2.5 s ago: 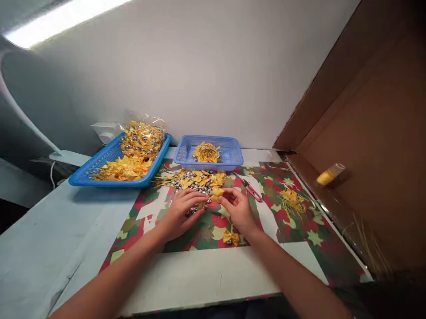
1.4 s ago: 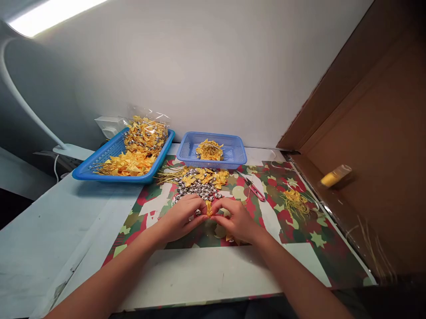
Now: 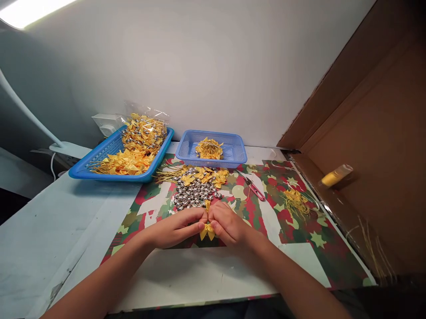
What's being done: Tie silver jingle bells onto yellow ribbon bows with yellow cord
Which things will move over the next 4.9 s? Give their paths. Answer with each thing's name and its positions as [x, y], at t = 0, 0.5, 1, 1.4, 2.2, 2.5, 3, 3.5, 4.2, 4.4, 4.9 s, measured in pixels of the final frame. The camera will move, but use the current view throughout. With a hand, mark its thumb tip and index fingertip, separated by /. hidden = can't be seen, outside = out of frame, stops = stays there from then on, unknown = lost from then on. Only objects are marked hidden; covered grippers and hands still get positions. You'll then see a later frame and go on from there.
yellow ribbon bow: hidden hidden [208, 205] [206, 202] [207, 203] [209, 204] [208, 210] [207, 215] [210, 217] [208, 211] [208, 217]
left hand: [209, 223]/[197, 232] [209, 221]/[198, 229] [134, 166]/[126, 168] [207, 207]/[200, 203] [207, 208]/[204, 200] [210, 208]/[205, 207] [208, 210]/[207, 204] [209, 211]/[206, 210] [212, 216]/[211, 208] [212, 212]/[212, 204] [209, 211]/[203, 211]
right hand: [210, 223]/[214, 230] [212, 222]/[214, 230] [213, 215]/[206, 216] [215, 206]/[209, 204] [216, 208]/[211, 194] [211, 208]/[212, 205] [218, 215]/[209, 220] [214, 213]/[211, 213] [214, 208]/[211, 205] [211, 215]/[212, 209] [213, 214]/[212, 216]

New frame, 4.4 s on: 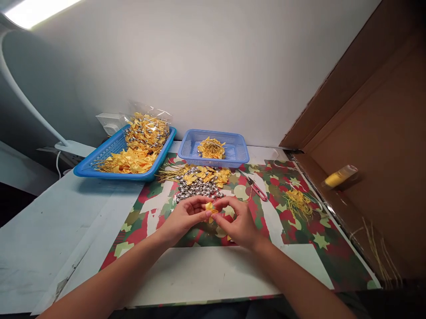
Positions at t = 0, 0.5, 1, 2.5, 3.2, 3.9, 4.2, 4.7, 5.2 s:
yellow ribbon bow: [210, 210] [210, 216] [211, 220] [211, 233] [211, 228] hidden hidden hidden hidden
yellow ribbon bow: hidden hidden hidden hidden [221, 182] [221, 183] [222, 183] [209, 198] [209, 202]
left hand: [214, 211]/[214, 203] [211, 210]/[206, 210] [208, 215]/[207, 217] [210, 230]/[199, 235] [212, 222]/[203, 230] [135, 167]/[130, 168] [182, 183]/[179, 172] [208, 202]/[205, 198] [207, 207]/[210, 204]
right hand: [213, 214]/[214, 208] [215, 213]/[214, 215] [215, 216]/[213, 219] [212, 225]/[220, 231] [216, 223]/[220, 229] [223, 191]/[219, 180] [233, 186]/[227, 183] [220, 200]/[214, 196] [214, 206]/[212, 201]

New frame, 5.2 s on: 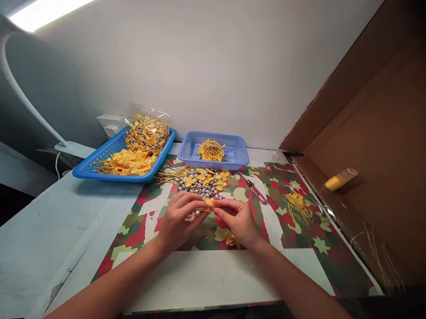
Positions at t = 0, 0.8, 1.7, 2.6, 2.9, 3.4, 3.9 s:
yellow ribbon bow: [208, 205] [211, 213] [210, 208] [208, 208] [208, 210] [210, 211] [209, 224]
left hand: [206, 210]/[209, 207] [207, 204]/[210, 201] [212, 210]/[211, 203] [212, 208]/[208, 204] [209, 207]/[205, 201] [209, 211]/[207, 207] [205, 219]/[205, 223]
right hand: [213, 209]/[211, 203] [216, 206]/[214, 211] [216, 210]/[213, 213] [213, 212]/[213, 214] [213, 213]/[213, 214] [213, 215]/[214, 217] [213, 221]/[213, 223]

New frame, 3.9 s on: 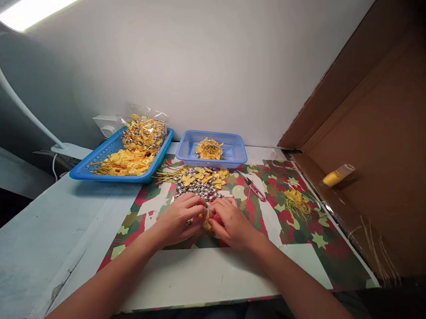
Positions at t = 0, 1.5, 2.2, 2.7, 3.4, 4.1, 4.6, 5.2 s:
yellow ribbon bow: [218, 183] [218, 183] [220, 182] [223, 182] [204, 202] [207, 209] [208, 217] [205, 220]
left hand: [203, 217]/[204, 221] [131, 165]/[124, 167] [137, 169]/[136, 173] [154, 174]/[154, 177] [208, 206]/[205, 198] [203, 208]/[206, 203] [203, 211]/[203, 215] [202, 213]/[200, 220]
right hand: [212, 219]/[212, 221] [222, 197]/[221, 187] [218, 196]/[215, 190] [219, 195]/[216, 191] [220, 198]/[208, 201] [212, 208]/[211, 202] [212, 212]/[210, 210] [213, 218]/[212, 219]

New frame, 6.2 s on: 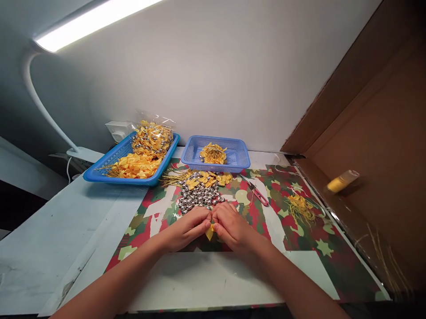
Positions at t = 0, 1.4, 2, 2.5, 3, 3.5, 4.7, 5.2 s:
yellow ribbon bow: hidden [210, 198] [215, 216] [213, 217] [213, 221] [213, 223] [212, 233] hidden
left hand: [212, 221]/[206, 233] [205, 199]/[205, 194] [216, 218]/[210, 209] [214, 220]/[214, 207] [211, 216]/[211, 217] [208, 220]/[207, 221] [213, 225]/[202, 231] [154, 171]/[147, 169]
right hand: [215, 223]/[217, 230] [216, 217]/[216, 203] [220, 209]/[219, 209] [218, 212]/[218, 216] [217, 215]/[216, 218] [216, 218]/[215, 221] [216, 222]/[218, 233] [230, 198]/[228, 189]

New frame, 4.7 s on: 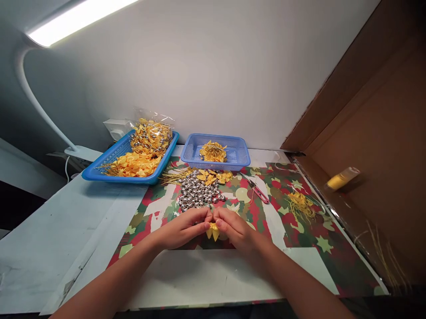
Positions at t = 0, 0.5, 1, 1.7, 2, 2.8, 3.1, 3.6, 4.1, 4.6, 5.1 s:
yellow ribbon bow: hidden hidden hidden [215, 196] [212, 206] [209, 220] [210, 215] [211, 216] [210, 217] stops
left hand: [213, 223]/[202, 229] [153, 170]/[146, 167] [187, 186]/[186, 180] [202, 198]/[204, 190] [211, 209]/[210, 203] [216, 215]/[216, 205] [206, 208]/[209, 204] [208, 212]/[206, 213] [209, 214]/[209, 216] [207, 216]/[204, 219] [206, 216]/[203, 222]
right hand: [216, 220]/[219, 230] [230, 195]/[228, 187] [221, 194]/[218, 185] [236, 188]/[220, 196] [222, 201]/[214, 198] [213, 214]/[211, 213] [214, 212]/[218, 217] [215, 214]/[218, 212] [214, 218]/[216, 217] [215, 218]/[218, 220] [215, 219]/[218, 223]

